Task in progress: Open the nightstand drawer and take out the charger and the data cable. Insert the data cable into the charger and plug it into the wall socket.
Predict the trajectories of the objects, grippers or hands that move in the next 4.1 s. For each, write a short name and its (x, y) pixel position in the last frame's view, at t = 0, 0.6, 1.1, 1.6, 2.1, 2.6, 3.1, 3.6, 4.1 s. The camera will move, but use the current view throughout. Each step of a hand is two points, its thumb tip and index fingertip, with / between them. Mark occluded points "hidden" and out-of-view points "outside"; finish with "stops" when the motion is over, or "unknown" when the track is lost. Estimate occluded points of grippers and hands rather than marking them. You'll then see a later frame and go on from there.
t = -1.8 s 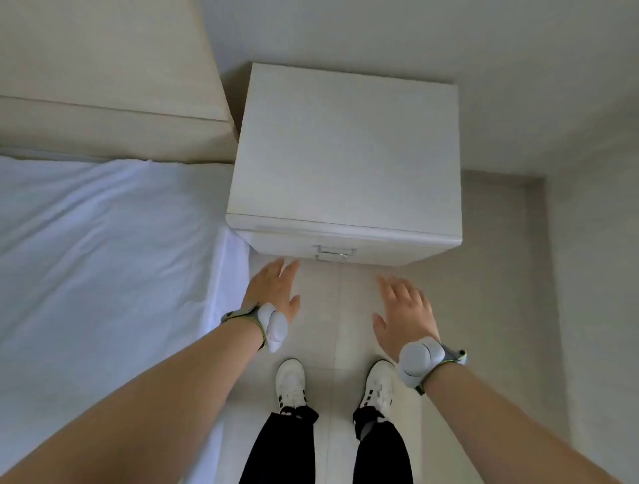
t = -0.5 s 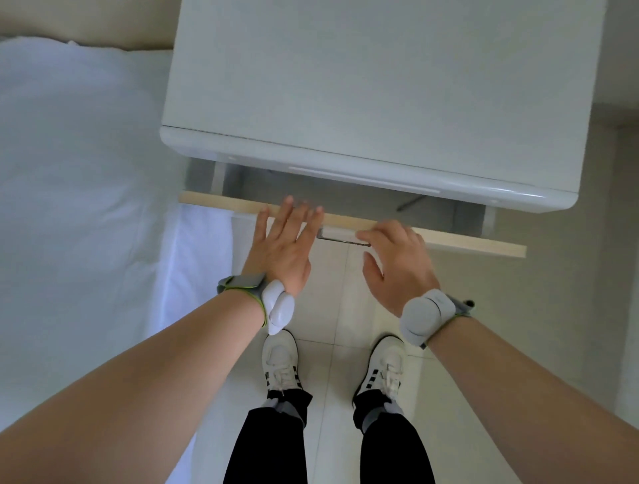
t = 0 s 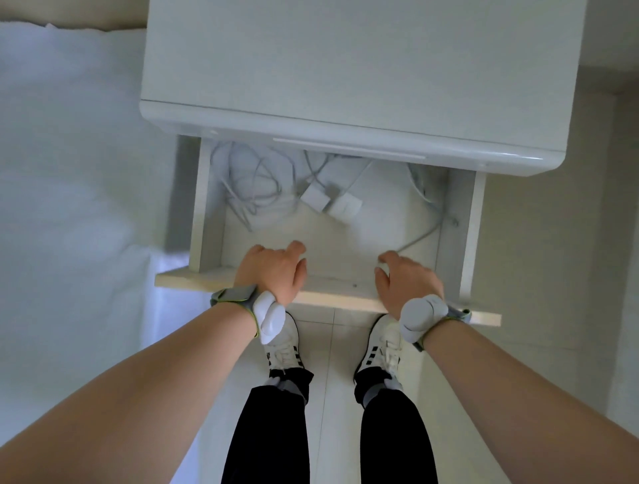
white nightstand drawer: (334, 234) (347, 263) stops
slim white USB charger: (316, 197) (316, 197) (306, 263) (350, 252) (384, 239) (392, 244) (399, 256) hidden hidden
long white USB cable: (255, 185) (255, 185) (255, 185) (273, 237) (275, 235) (276, 241) (427, 282) hidden hidden
left hand: (302, 256)/(301, 247) (290, 288)/(295, 259) (297, 272)/(298, 255) (348, 267)/(345, 239) (373, 248)/(372, 229) (385, 252)/(383, 231) (410, 265)/(392, 237) unknown
right hand: (378, 264)/(381, 256) (335, 292)/(333, 268) (337, 279)/(336, 265) (392, 272)/(391, 273) (411, 260)/(411, 234) (399, 260)/(398, 268) (467, 195)/(439, 193) unknown

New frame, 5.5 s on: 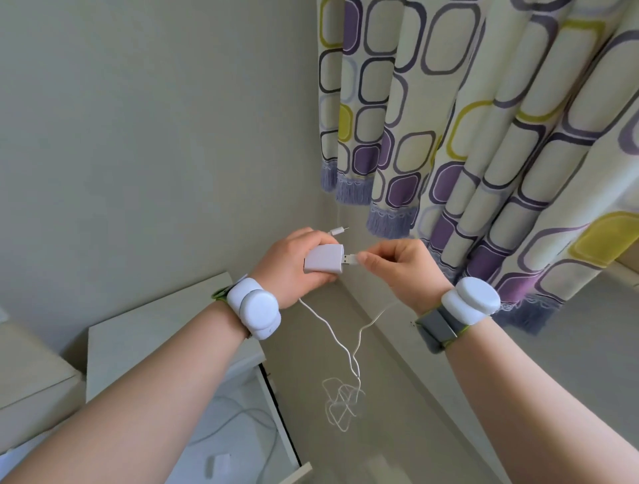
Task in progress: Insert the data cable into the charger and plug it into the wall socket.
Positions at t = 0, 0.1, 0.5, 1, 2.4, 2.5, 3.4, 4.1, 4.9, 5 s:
slim white USB charger: (324, 258) (336, 260) (362, 262) (359, 264) (366, 245) (360, 247) (379, 303) (394, 322) (402, 322) (402, 322)
long white USB cable: (351, 369) (365, 365) (400, 359) (403, 383) (338, 321) (330, 313) (329, 338) (340, 358) stops
left hand: (336, 275)/(339, 249) (348, 276)/(349, 250) (373, 276)/(371, 250) (367, 276)/(368, 251) (301, 280)/(300, 266) (303, 286)/(303, 273) (361, 331)/(361, 334) (388, 334)/(387, 340) (378, 329)/(379, 336) (378, 329)/(379, 335)
right hand: (358, 252)/(356, 262) (371, 252)/(368, 250) (396, 263)/(400, 262) (395, 259)/(396, 270) (365, 257)/(363, 255) (359, 260)/(357, 257) (379, 311)/(374, 315) (396, 327)/(389, 330) (404, 328)/(398, 329) (405, 328)/(398, 329)

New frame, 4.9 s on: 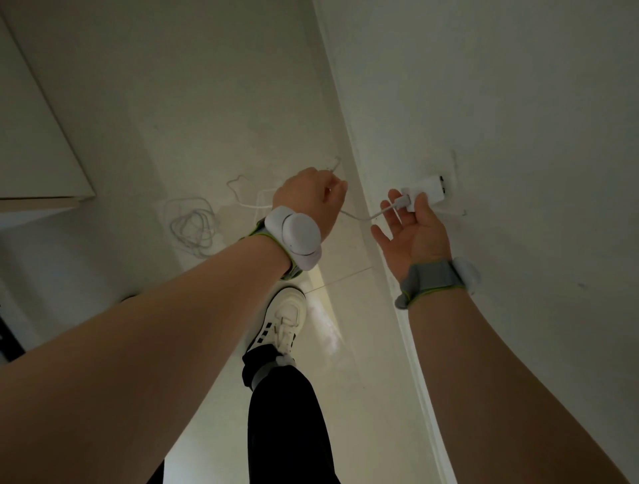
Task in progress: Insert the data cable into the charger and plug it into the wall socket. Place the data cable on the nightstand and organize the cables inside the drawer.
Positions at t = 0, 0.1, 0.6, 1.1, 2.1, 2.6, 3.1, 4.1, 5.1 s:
long white USB cable: (215, 220) (214, 220) (216, 214) (218, 216) (227, 123) hidden hidden hidden hidden
left hand: (342, 179)/(338, 191) (343, 178)/(339, 188) (332, 186)/(340, 189) (339, 191)/(347, 193) (242, 154)/(266, 139) unknown
right hand: (416, 193)/(397, 189) (419, 192)/(398, 188) (418, 188)/(405, 181) (425, 185)/(411, 180) (356, 208)/(361, 194) unknown

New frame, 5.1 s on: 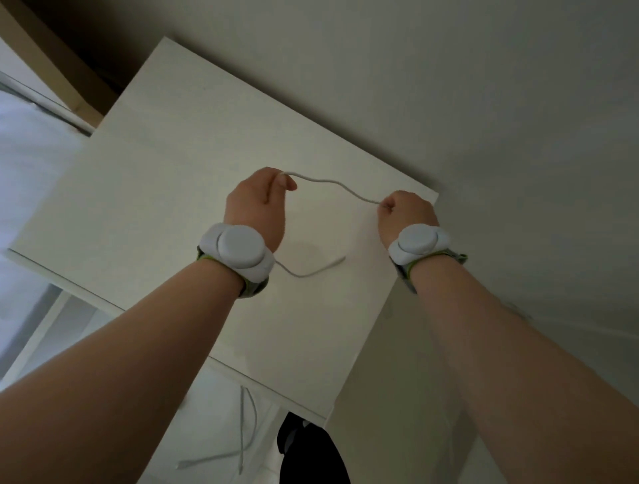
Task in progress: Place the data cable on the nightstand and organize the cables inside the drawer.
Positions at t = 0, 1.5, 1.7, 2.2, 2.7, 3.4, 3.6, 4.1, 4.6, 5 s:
white dual-port charger: (165, 408) (165, 408) (165, 408) (165, 408) (165, 408) (165, 408) (165, 408) (169, 401) (170, 392) (115, 407)
long white USB cable: (329, 182) (247, 206) (264, 210) (310, 236) (323, 238) (333, 238) stops
light gray data cable: (247, 424) (247, 424) (247, 424) (247, 424) (247, 424) (247, 424) (247, 424) (216, 355) (227, 361) (146, 377)
left hand: (278, 171)/(290, 184) (191, 277)/(175, 237) (201, 278)/(188, 237) (221, 272)/(217, 240) (234, 276)/(233, 254) (115, 333)/(103, 300) (93, 372)/(78, 342) (169, 410)/(163, 375) (172, 399)/(162, 375) (121, 416)/(113, 383)
right hand: (387, 200)/(382, 207) (275, 238)/(289, 198) (276, 241)/(294, 196) (269, 259)/(282, 215) (279, 262)/(293, 215) (149, 351)/(141, 308) (133, 382)/(124, 347) (216, 383)/(227, 362) (241, 383)/(234, 371) (174, 405)/(159, 396)

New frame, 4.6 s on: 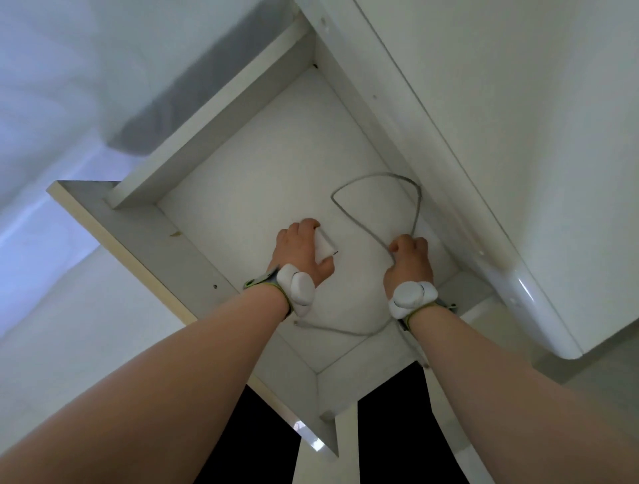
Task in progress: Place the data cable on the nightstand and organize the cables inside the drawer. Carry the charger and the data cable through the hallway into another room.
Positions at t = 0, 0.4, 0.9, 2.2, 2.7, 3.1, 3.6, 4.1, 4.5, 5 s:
white nightstand drawer: (280, 239) (280, 239) (280, 239) (295, 292) (344, 237) (370, 224) hidden hidden hidden hidden
white dual-port charger: (323, 245) (324, 237) (311, 339) (93, 450) (173, 430) (195, 481) hidden hidden hidden hidden
light gray data cable: (384, 239) (350, 215) (370, 240) (40, 437) (115, 405) (135, 409) hidden hidden hidden hidden
left hand: (330, 255)/(315, 224) (340, 249)/(322, 205) (336, 313)/(331, 256) (137, 419)/(111, 386) (213, 408)/(189, 367) (241, 445)/(219, 379) unknown
right hand: (403, 269)/(393, 253) (377, 262)/(365, 245) (390, 241)/(376, 216) (228, 396)/(205, 358) (319, 322)/(305, 281) (334, 326)/(319, 264) unknown

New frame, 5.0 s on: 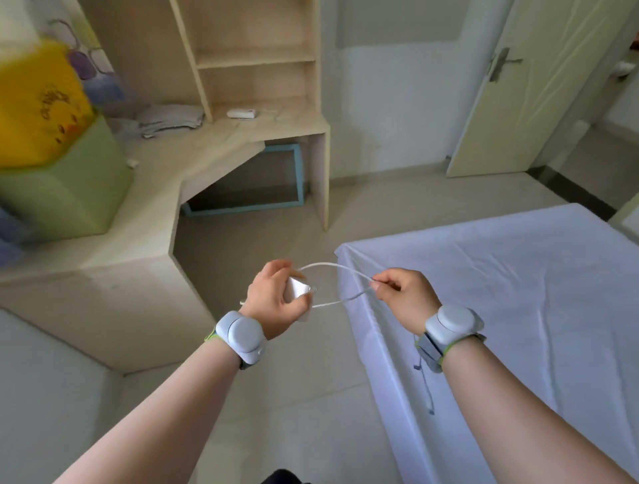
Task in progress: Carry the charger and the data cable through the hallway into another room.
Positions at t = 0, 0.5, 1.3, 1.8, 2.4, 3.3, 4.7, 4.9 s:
white dual-port charger: (298, 294) (238, 208) (279, 124) (302, 89) (352, 67) (445, 46) (575, 44) (591, 40)
light gray data cable: (344, 271) (266, 188) (293, 111) (315, 69) (365, 58) (439, 62) (574, 59) (581, 53)
left hand: (311, 292)/(307, 278) (243, 200)/(244, 201) (281, 118)/(280, 117) (304, 82)/(305, 85) (354, 66)/(359, 64) (445, 36)/(450, 46) (577, 37)/(577, 44) (594, 32)/(594, 40)
right hand: (372, 283)/(370, 285) (295, 196)/(294, 202) (314, 117)/(316, 120) (335, 67)/(334, 63) (385, 48)/(383, 43) (449, 41)/(449, 42) (579, 42)/(578, 45) (596, 36)/(594, 40)

